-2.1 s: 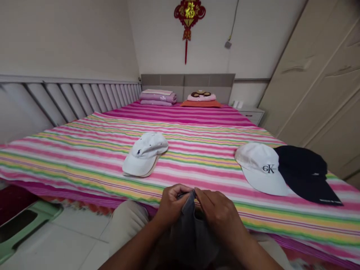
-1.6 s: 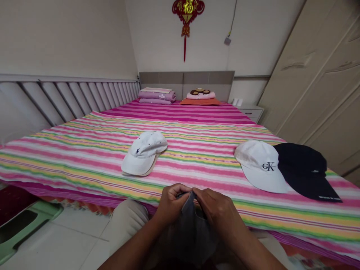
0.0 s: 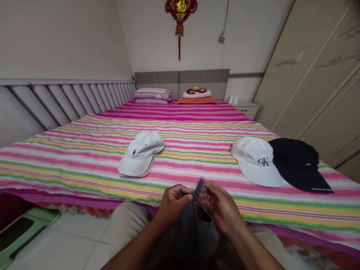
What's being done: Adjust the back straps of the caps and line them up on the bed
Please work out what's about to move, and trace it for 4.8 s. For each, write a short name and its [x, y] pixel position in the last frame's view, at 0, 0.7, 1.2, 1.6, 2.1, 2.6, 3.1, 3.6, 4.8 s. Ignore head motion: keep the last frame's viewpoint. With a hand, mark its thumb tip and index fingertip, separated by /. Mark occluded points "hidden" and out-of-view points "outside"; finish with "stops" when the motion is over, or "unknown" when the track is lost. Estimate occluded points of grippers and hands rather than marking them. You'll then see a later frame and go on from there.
gray baseball cap: [194, 234] [192, 223] [188, 222] [193, 193] [143, 131] [148, 142] [137, 146] stops
white CK baseball cap: [256, 160] [256, 160] [256, 160] [256, 160] [256, 160] [256, 160] [238, 150] [204, 192] [189, 233]
left hand: [195, 196]/[193, 195] [179, 183]/[179, 183] [180, 188]/[184, 183] [164, 195]/[169, 190] [128, 137]/[127, 137] [145, 153]/[142, 144] [167, 162]/[166, 158] [178, 169]/[184, 163] [184, 184]/[184, 190]
right hand: [206, 185]/[204, 186] [210, 179]/[214, 187] [200, 202]/[194, 197] [233, 173]/[229, 168] [249, 186]/[247, 184] [262, 181]/[267, 182] [241, 174]/[244, 173] [215, 224]/[218, 229] [204, 182]/[208, 191]

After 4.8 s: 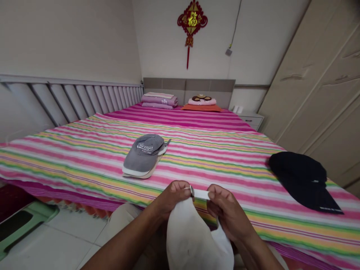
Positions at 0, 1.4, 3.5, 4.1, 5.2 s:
white CK baseball cap: [196, 240] [177, 157] [141, 149] stops
dark navy baseball cap: [303, 178] [303, 178] [212, 197] [191, 233] [209, 211]
left hand: [190, 191]/[189, 196] [154, 157]/[155, 154] [195, 176]/[195, 167] [192, 198]/[195, 199] [175, 226]/[182, 214]
right hand: [209, 190]/[213, 199] [238, 184]/[226, 176] [222, 230]/[223, 240] [204, 197]/[208, 211] [235, 192]/[231, 189]

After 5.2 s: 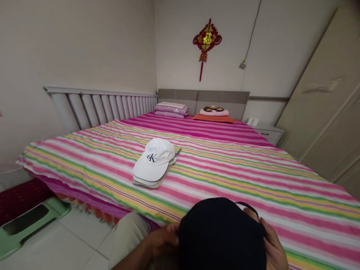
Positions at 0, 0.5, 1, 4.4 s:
dark navy baseball cap: [222, 235] [188, 151] [155, 155] [151, 157]
left hand: [183, 248]/[192, 234] [164, 157]/[165, 150] [142, 159]/[142, 155] unknown
right hand: [255, 219]/[250, 214] [254, 215]/[234, 206] [247, 226]/[233, 217] unknown

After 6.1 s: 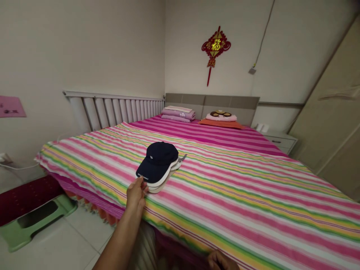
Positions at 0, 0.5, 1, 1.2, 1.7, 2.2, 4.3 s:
dark navy baseball cap: [158, 160] [159, 157] [179, 167] [202, 204] [210, 223] [219, 240] outside
left hand: [142, 178]/[142, 179] [148, 170]/[146, 168] [180, 214]/[177, 196] [197, 264]/[198, 238] outside/[204, 259] [179, 215]/[189, 219] [196, 221]/[198, 219]

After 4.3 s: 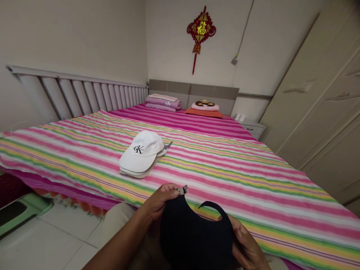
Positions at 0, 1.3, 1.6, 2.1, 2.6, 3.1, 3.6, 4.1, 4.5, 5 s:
dark navy baseball cap: [195, 236] [195, 246] [196, 247] [199, 249] stops
left hand: [179, 194]/[181, 193] [190, 199]/[190, 196] [188, 206]/[190, 196] [196, 211]/[197, 202] [194, 208]/[194, 201] [194, 212]/[195, 203] [194, 214]/[197, 204] [195, 216]/[200, 206] [196, 218]/[202, 207] [196, 216]/[198, 205]
right hand: [234, 230]/[221, 220] [234, 209]/[229, 207] [240, 209]/[234, 206] [215, 209]/[218, 220] [212, 211]/[215, 222] [204, 211]/[207, 221] stops

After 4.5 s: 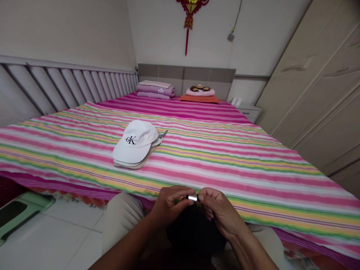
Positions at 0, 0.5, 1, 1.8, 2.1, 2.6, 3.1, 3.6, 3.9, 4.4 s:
left hand: [192, 202]/[197, 192] [192, 201]/[194, 190] [193, 202]/[192, 189] [189, 198]/[187, 181] [190, 200]/[188, 182] [190, 201]/[186, 179] [190, 199]/[186, 183] [187, 197]/[189, 190] [183, 195]/[183, 190] [194, 202]/[195, 207]
right hand: [198, 193]/[202, 202] [198, 195]/[201, 202] [198, 194]/[201, 202] [201, 196]/[202, 204] [198, 195]/[200, 204] [197, 200]/[203, 198] [190, 200]/[193, 193] [191, 203]/[188, 198] [193, 204]/[192, 204] [193, 205]/[193, 204]

